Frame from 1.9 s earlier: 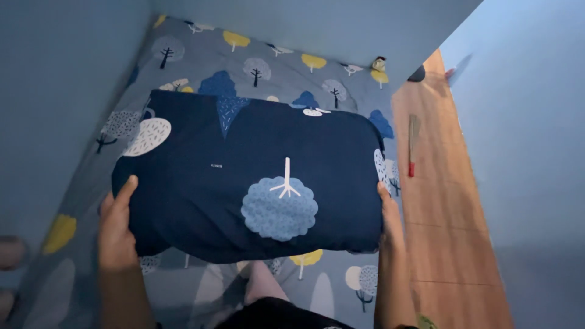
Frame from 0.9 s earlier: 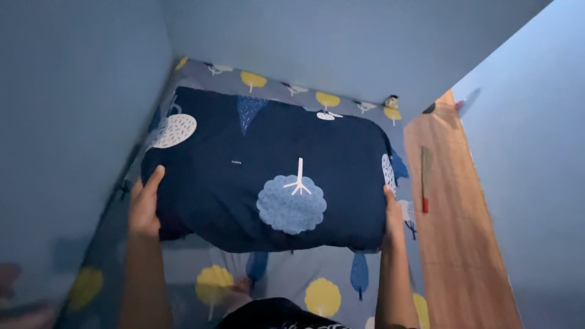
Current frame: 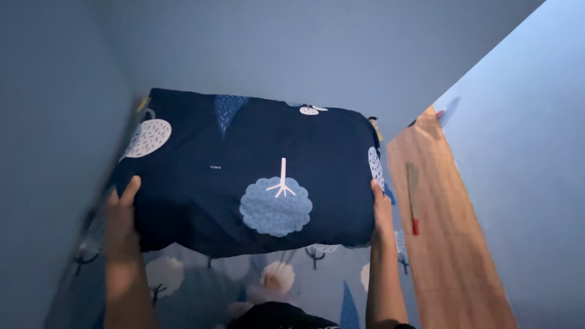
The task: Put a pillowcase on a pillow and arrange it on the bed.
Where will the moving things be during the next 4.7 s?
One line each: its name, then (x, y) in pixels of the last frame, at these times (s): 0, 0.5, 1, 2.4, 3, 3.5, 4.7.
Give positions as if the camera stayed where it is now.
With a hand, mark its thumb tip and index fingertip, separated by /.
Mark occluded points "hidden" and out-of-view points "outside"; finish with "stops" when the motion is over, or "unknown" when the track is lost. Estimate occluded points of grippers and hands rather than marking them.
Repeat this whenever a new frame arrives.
navy pillow with tree print: (251, 174) (252, 173) (252, 175) (253, 176) (253, 174) (253, 184) (259, 187)
left hand: (136, 182)/(135, 175) (135, 180)/(131, 171) (133, 169)/(121, 176) (132, 172)/(124, 177) (123, 168)/(120, 170) (123, 169)/(115, 175) (173, 154)/(165, 149)
right hand: (374, 181)/(369, 188) (376, 183)/(374, 179) (364, 175)/(368, 184) (371, 175)/(365, 190) (375, 182)/(371, 185) (377, 180)/(376, 191) (370, 163)/(386, 156)

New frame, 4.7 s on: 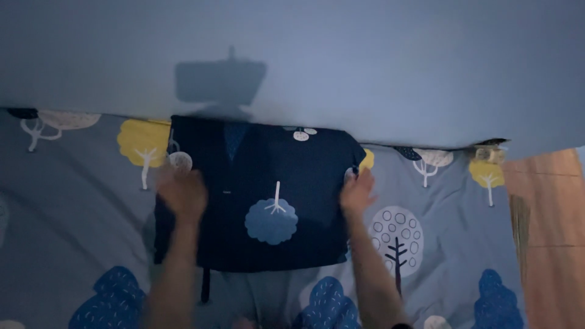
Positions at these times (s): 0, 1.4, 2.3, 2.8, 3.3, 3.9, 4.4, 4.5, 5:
navy pillow with tree print: (258, 196) (245, 192) (245, 192) (245, 192) (245, 192) hidden hidden hidden hidden
gray bed sheet with tree print: (256, 297) (256, 297) (256, 297) (256, 297) outside outside outside outside outside
left hand: (190, 176)/(183, 170) (132, 280)/(129, 276) outside outside outside outside outside outside outside
right hand: (351, 175)/(366, 168) (357, 264)/(366, 261) (99, 225)/(112, 216) (30, 257)/(40, 243) outside outside/(14, 235) outside outside outside

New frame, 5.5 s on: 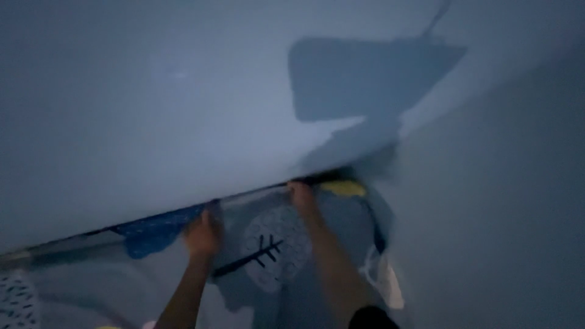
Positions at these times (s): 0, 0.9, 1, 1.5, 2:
gray bed sheet with tree print: (238, 283) (255, 283) (209, 289) outside outside
left hand: (215, 232)/(205, 210) (259, 218)/(250, 208) (256, 217)/(248, 199) (185, 295)/(177, 276) outside
right hand: (287, 186)/(284, 190) (330, 178)/(335, 182) (308, 194)/(310, 196) (321, 227)/(327, 228) (294, 284)/(263, 255)

